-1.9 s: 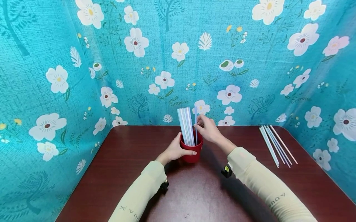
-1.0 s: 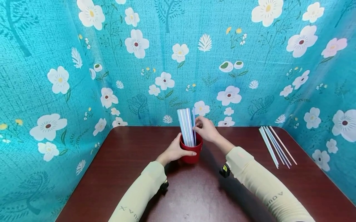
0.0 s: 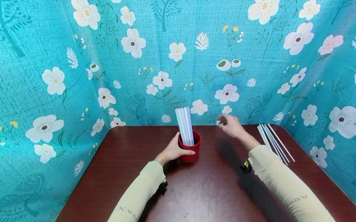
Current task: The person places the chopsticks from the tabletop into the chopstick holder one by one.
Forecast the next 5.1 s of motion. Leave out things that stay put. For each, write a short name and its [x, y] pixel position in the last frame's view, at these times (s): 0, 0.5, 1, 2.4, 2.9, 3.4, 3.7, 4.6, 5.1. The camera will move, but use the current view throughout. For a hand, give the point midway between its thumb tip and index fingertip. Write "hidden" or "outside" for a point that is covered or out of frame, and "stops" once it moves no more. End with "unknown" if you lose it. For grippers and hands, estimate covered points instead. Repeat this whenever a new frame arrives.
pale green chopstick: [265, 144] hidden hidden [263, 147] [261, 146] [255, 145] [253, 143] [245, 142] [241, 144]
right hand: [221, 122] [243, 125] [259, 133] [266, 141] [262, 141] [256, 140] [254, 140] [242, 141] [238, 141]

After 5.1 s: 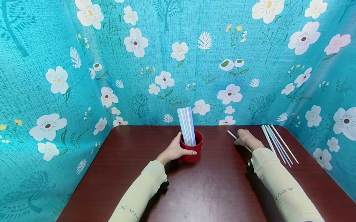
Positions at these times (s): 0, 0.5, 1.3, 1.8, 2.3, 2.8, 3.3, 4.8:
pale green chopstick: [244, 144] [242, 146] [239, 148] [238, 145] [234, 138] [227, 127] [219, 113] [202, 125]
right hand: [241, 142] [239, 142] [237, 143] [238, 139] [232, 125] [228, 112] [224, 102] [206, 116]

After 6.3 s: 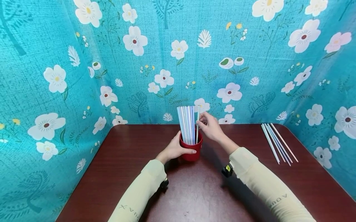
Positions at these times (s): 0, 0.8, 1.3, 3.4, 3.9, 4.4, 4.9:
light blue chopstick: [270, 144] [270, 144] [270, 144] hidden [265, 143] [260, 141] [256, 140]
right hand: [201, 121] [204, 120] [225, 120] unknown

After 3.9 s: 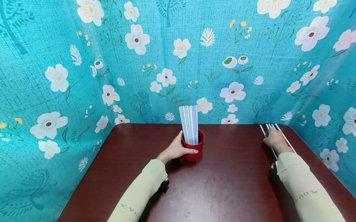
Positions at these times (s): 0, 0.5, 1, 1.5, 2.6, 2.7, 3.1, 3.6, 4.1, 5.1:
light blue chopstick: [269, 144] [264, 142] [260, 141] [250, 142] [244, 145] [244, 144] [244, 141] [238, 126] [227, 116] [207, 117]
right hand: [271, 139] [263, 136] [258, 136] [248, 137] [241, 140] unknown

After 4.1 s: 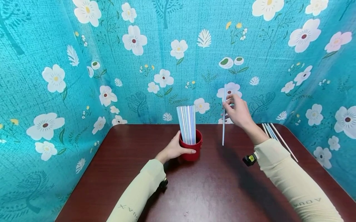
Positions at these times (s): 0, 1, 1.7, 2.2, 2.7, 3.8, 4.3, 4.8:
light blue chopstick: [224, 115] [204, 117] [199, 126] [198, 127] stops
right hand: [227, 100] [210, 106] [203, 115] [201, 119] [199, 120] [249, 124] [266, 131] [272, 138]

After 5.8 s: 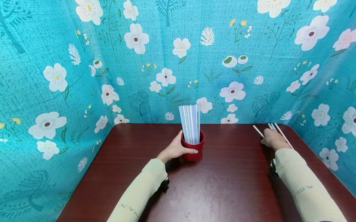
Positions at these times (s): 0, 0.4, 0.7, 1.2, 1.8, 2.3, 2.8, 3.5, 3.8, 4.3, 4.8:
pinkish-white chopstick: [268, 142] [265, 143] [264, 144] [258, 145] [250, 142] [239, 126] [228, 116] [215, 108] [210, 113] [205, 119] [202, 123]
right hand: [269, 141] [266, 142] [266, 144] [261, 145] [250, 137] [240, 122] [231, 112] [218, 106] [214, 109] [209, 115] [205, 121]

